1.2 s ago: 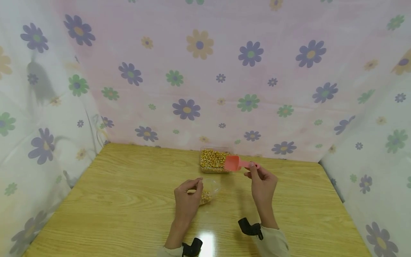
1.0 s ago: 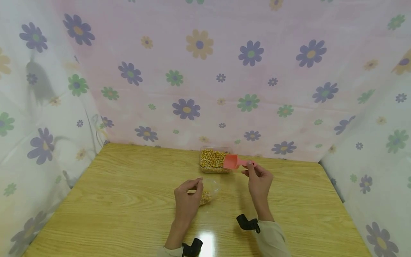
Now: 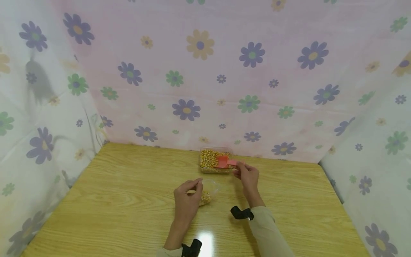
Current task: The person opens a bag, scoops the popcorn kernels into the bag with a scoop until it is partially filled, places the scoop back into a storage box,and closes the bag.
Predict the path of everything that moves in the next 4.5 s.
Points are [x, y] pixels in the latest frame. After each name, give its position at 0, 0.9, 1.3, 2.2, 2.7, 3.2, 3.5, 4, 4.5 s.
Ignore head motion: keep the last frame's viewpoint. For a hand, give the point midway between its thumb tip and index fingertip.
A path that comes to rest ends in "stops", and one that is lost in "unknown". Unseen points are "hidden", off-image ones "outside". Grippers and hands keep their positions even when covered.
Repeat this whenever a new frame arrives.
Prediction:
pink plastic scoop: [225, 163] [223, 161] [225, 160] [221, 167] [220, 174] [219, 183] [220, 184] [220, 189] [222, 188]
right hand: [233, 162] [235, 165] [236, 166] [235, 173] [235, 179] [234, 187] [237, 188] stops

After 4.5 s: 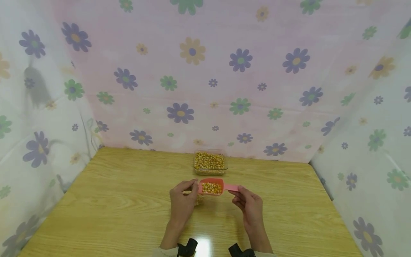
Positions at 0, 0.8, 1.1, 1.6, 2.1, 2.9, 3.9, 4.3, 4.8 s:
pink plastic scoop: [216, 187] [213, 188] [212, 187] [210, 187] [210, 188] [209, 188] [209, 189] stops
right hand: [232, 185] [228, 186] [227, 186] [226, 185] [226, 186] [224, 186] [222, 187] [219, 188] [217, 189]

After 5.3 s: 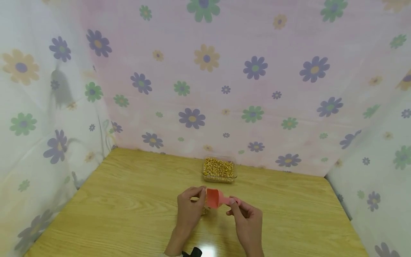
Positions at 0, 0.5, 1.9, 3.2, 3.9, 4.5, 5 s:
pink plastic scoop: [217, 199] [219, 199] [235, 170] [229, 170] stops
right hand: [225, 198] [227, 197] [243, 171] [235, 168] [237, 172] [238, 174] [239, 174]

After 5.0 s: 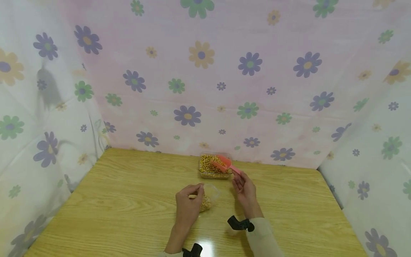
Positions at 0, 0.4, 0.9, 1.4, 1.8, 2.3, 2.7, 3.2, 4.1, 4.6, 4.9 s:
pink plastic scoop: [225, 164] [226, 160] [224, 167] [220, 182] [221, 189] [220, 193] [221, 190] [220, 191] [222, 190] stops
right hand: [236, 170] [238, 169] [237, 177] [236, 188] [239, 193] [237, 192] [238, 189] stops

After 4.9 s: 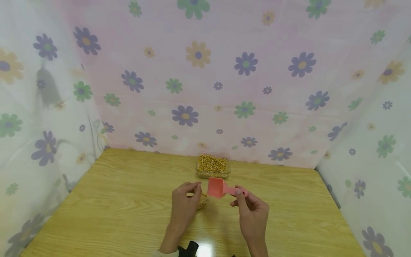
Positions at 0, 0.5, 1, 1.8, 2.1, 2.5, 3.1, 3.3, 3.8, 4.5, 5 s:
pink plastic scoop: [220, 188] [229, 181] [236, 165] [226, 165] [223, 166] [222, 166] [223, 165] [223, 162] [226, 160] [224, 169] [226, 183]
right hand: [232, 187] [241, 181] [241, 162] [230, 161] [231, 162] [231, 165] [234, 168] [235, 167] [238, 168] [240, 178] [244, 190]

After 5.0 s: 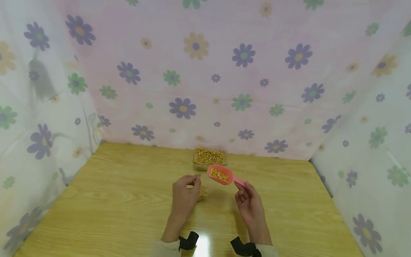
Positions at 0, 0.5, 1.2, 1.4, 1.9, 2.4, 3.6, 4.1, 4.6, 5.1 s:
pink plastic scoop: [223, 176] [218, 181] [218, 182] [218, 181] [218, 181] [218, 181] [217, 181] [218, 182] [217, 186] [227, 180]
right hand: [241, 182] [236, 182] [235, 182] [236, 181] [236, 181] [235, 179] [232, 179] [230, 179] [222, 184] [233, 177]

